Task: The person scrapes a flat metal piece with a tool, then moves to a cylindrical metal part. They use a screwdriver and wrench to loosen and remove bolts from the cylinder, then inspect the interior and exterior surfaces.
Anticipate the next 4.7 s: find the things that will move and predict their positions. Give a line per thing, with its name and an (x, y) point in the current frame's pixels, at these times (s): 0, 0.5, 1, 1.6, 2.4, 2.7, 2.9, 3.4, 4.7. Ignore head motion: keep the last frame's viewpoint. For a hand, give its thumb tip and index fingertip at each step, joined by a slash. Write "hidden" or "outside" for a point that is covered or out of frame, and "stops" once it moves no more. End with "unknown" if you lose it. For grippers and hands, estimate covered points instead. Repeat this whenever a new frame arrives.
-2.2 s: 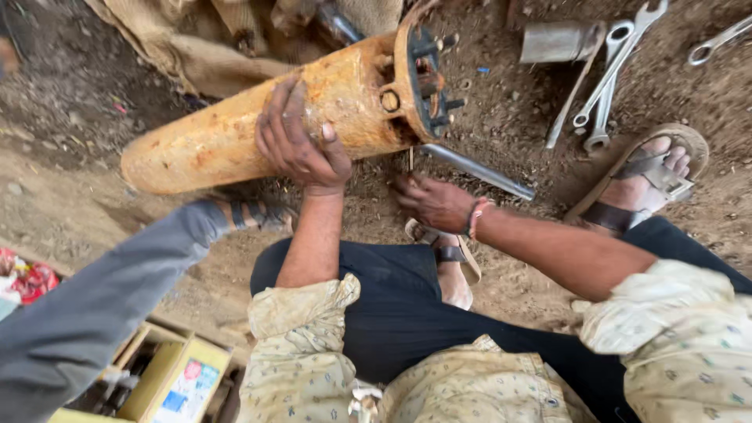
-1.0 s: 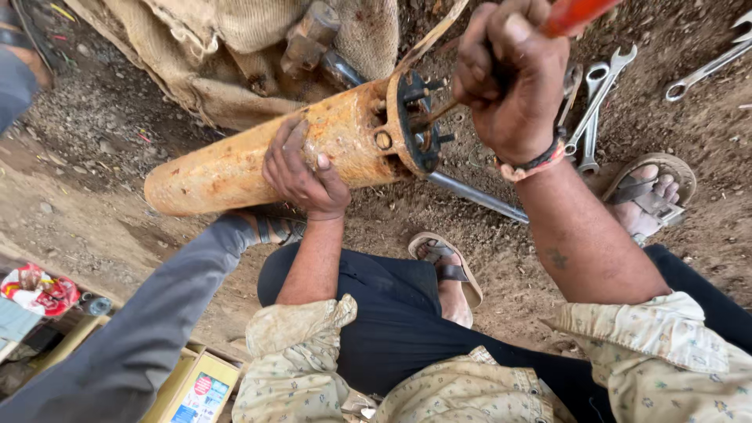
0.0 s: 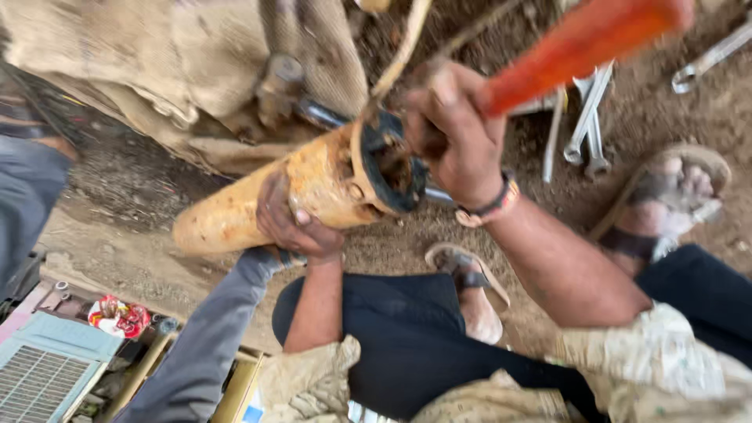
red-handled screwdriver: (484, 103) (479, 111) (470, 129) (472, 149) (496, 133) (472, 142) (526, 117) (530, 99) (502, 100)
right hand: (448, 95)/(444, 117) (470, 88)/(447, 130) (456, 94)/(437, 128) (435, 136)/(422, 164) (461, 107)/(442, 138) (450, 99)/(436, 140) (470, 96)/(451, 130) (483, 80)/(468, 120) (473, 69)/(454, 113)

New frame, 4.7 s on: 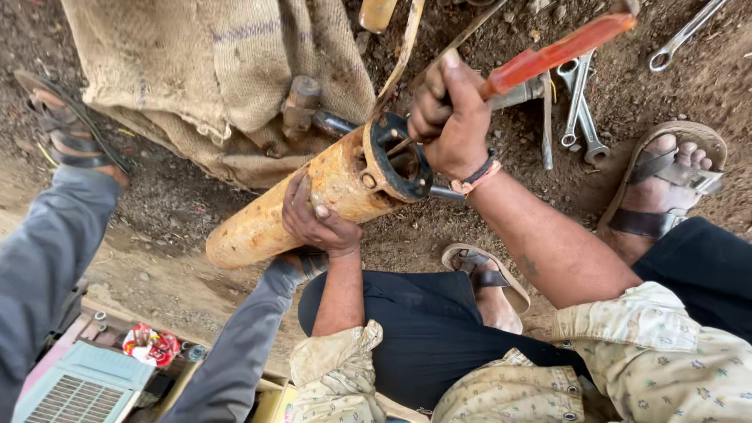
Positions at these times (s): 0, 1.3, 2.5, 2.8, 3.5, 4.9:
rusty orange metal cylinder: (317, 194) (296, 214) (311, 209) (309, 205) (287, 222) (291, 225)
red-handled screwdriver: (484, 90) (493, 83) (468, 99) (495, 111) (548, 122) (533, 142)
right hand: (456, 66)/(445, 107) (458, 69)/(447, 101) (450, 74)/(444, 108) (469, 102)/(459, 125) (533, 137)/(542, 126) (430, 131)/(426, 114)

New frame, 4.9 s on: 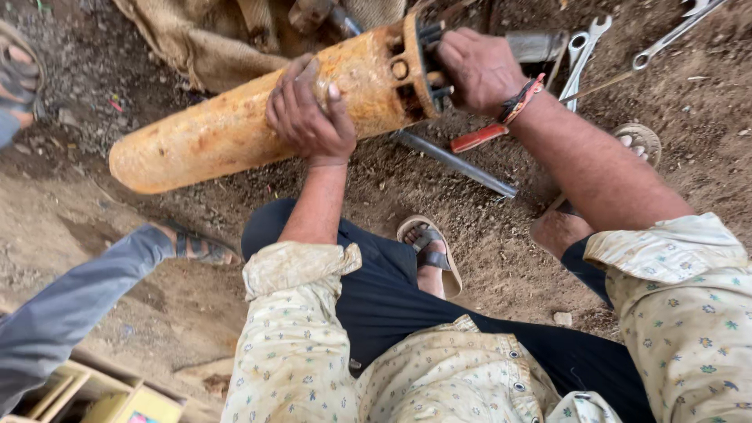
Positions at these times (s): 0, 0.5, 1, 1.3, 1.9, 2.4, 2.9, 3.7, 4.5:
rusty orange metal cylinder: (276, 115) (271, 120) (265, 125) (267, 120) (272, 120) (261, 114) (270, 110) (261, 111) (273, 110)

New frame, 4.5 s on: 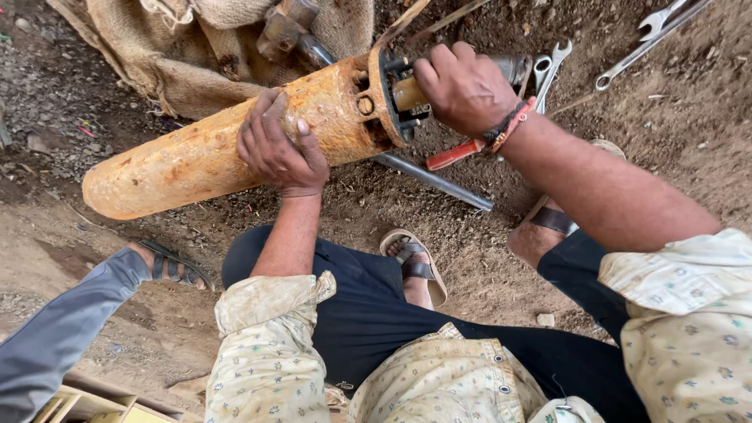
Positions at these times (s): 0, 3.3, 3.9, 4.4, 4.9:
rusty orange metal cylinder: (247, 143) (222, 172) (215, 165) (211, 164) (222, 161)
short yellowish metal sleeve: (414, 92) hidden (422, 84) (442, 71) outside

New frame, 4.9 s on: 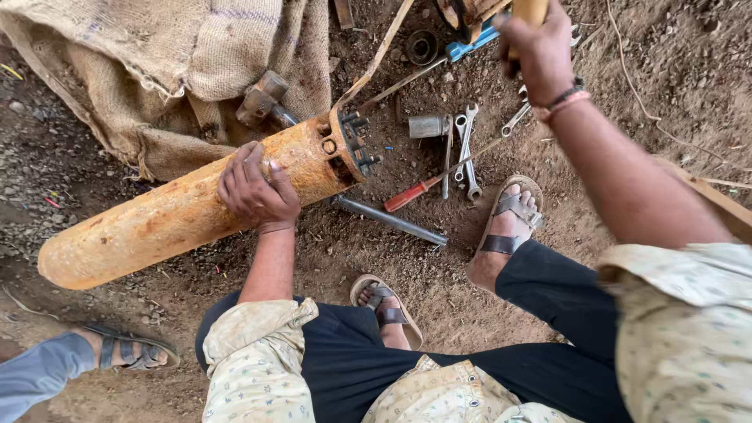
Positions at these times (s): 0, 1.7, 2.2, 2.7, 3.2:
rusty orange metal cylinder: (206, 202) (253, 174) stops
short yellowish metal sleeve: (529, 12) (643, 231) (643, 240) (643, 225) (640, 217)
right hand: (488, 46)/(506, 20) (627, 250)/(641, 230) (624, 256)/(642, 242) (626, 247)/(640, 233) (624, 231)/(642, 206)

